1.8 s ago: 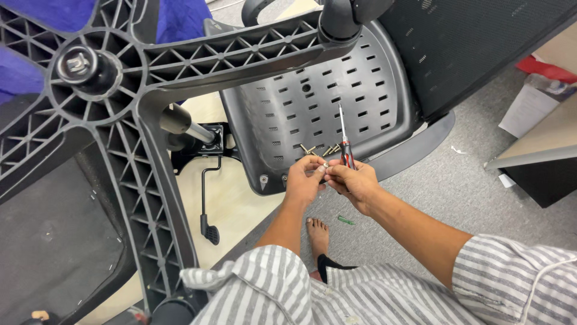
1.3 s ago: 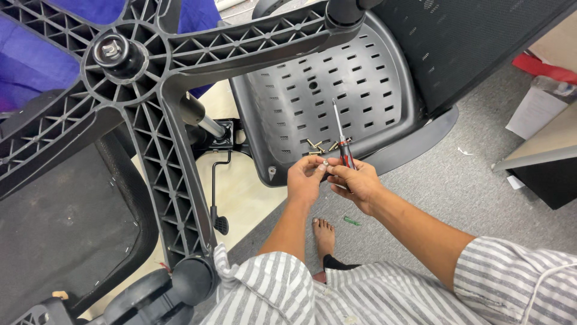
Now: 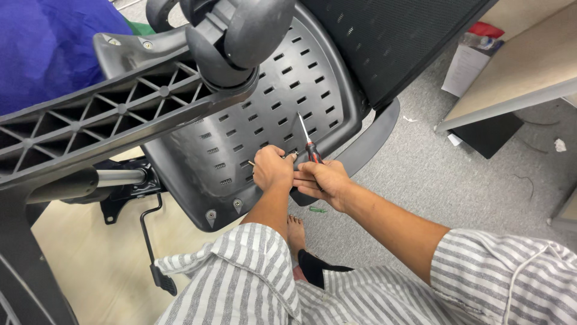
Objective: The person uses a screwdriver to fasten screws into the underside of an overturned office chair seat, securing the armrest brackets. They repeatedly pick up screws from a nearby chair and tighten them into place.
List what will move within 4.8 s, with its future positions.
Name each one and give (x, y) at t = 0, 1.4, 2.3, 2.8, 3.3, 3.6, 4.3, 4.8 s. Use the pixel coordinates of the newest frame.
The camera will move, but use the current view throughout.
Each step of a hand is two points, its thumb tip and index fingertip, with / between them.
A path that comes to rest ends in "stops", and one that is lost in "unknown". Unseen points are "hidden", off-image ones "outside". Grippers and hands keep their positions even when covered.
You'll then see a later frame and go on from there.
red and black screwdriver: (309, 145) (299, 151) (261, 210) (178, 263) outside outside outside outside
small metal screw: (292, 157) (285, 179) (252, 237) (176, 298) outside outside outside outside
left hand: (293, 157)/(281, 156) (280, 181)/(283, 176) (247, 246)/(251, 232) (179, 314)/(184, 290) outside outside outside outside
right hand: (304, 164)/(301, 169) (292, 179)/(289, 175) (257, 240)/(254, 236) (184, 294)/(190, 291) outside outside outside outside

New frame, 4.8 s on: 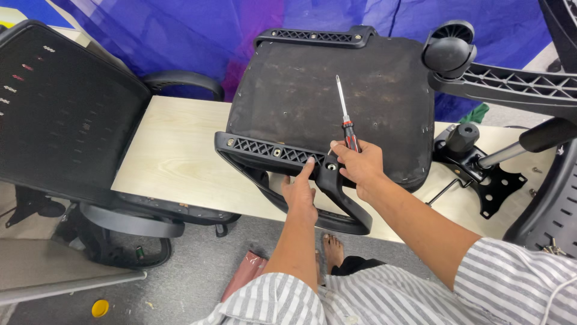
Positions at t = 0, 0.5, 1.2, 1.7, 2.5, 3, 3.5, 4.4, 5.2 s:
red and black screwdriver: (347, 122) (357, 133) (359, 124) (346, 128) (326, 140) (325, 144) (326, 143) (326, 147) (356, 130)
small metal screw: (330, 152) (340, 162) (344, 154) (340, 163) (334, 164) (332, 163) (336, 163) (331, 163) (338, 165)
left hand: (312, 163)/(291, 175) (316, 161)/(310, 163) (325, 153)/(328, 167) (325, 152)/(324, 162) (324, 151)/(321, 165) (325, 153)/(323, 165) (325, 151)/(323, 166) (325, 153)/(326, 171) (328, 153)/(326, 170)
right hand: (334, 145)/(335, 149) (344, 155)/(346, 158) (348, 147)/(348, 150) (345, 155)/(346, 156) (336, 163)/(340, 159) (333, 161)/(344, 168) (343, 165)/(346, 161) (334, 164)/(344, 167) (367, 145)/(369, 126)

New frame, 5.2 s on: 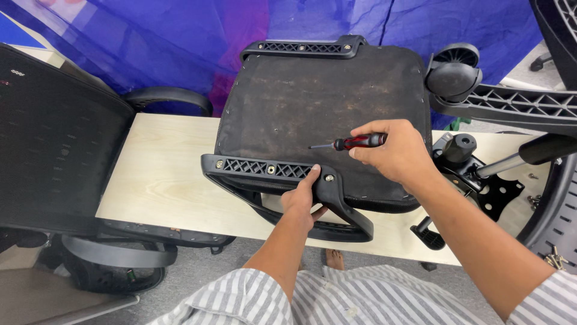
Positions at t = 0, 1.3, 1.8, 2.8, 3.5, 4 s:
right hand: (357, 159)/(358, 139) (356, 139)/(354, 104) (354, 141)/(349, 107) (338, 153)/(342, 101) (342, 141)/(338, 113) (340, 135)/(349, 109)

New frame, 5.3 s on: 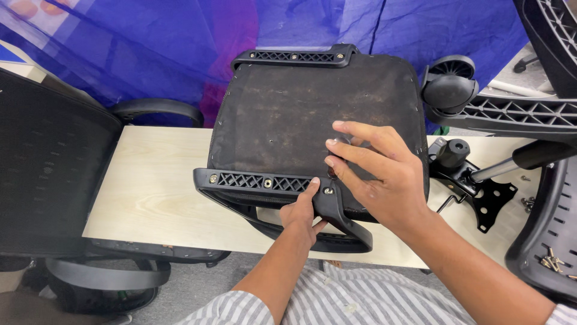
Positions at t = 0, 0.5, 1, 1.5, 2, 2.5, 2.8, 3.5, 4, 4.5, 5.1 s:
small metal screw: (328, 190) (329, 190) (327, 190) (328, 190) (332, 189) (331, 195) (330, 195) (335, 199) (340, 200) stops
right hand: (332, 161)/(332, 144) (340, 165)/(335, 136) (328, 168)/(340, 151) (341, 152)/(335, 137) (340, 163)/(328, 137) (341, 151)/(347, 130) (331, 152)/(361, 138) (342, 150)/(335, 128) (343, 156)/(338, 135) (340, 159)/(336, 139) (340, 169)/(330, 150)

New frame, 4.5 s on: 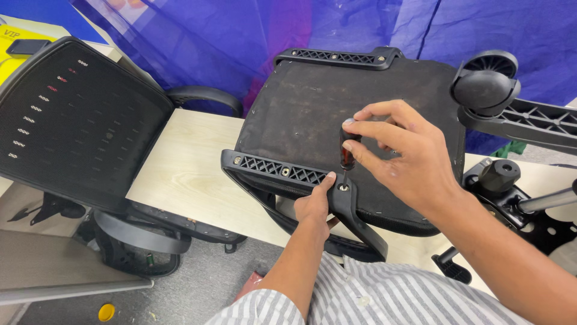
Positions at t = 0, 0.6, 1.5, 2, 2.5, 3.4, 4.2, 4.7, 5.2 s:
right hand: (350, 149)/(348, 126) (346, 156)/(338, 135) (361, 156)/(351, 127) (358, 146)/(373, 135) (340, 150)/(377, 147) (356, 152)/(354, 123) (354, 139)/(350, 113) (358, 137)/(353, 127) (354, 145)/(347, 129)

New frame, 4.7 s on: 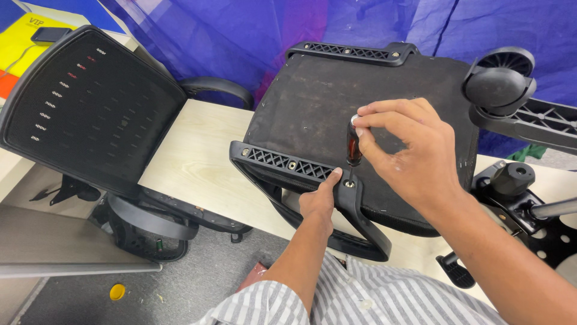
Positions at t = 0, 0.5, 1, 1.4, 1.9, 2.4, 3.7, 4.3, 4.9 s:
right hand: (365, 132)/(360, 121) (361, 140)/(355, 123) (352, 143)/(349, 127) (357, 145)/(346, 127) (354, 144)/(352, 122) (366, 146)/(360, 125) (348, 137)/(345, 121) (351, 143)/(358, 129) (362, 147)/(353, 129)

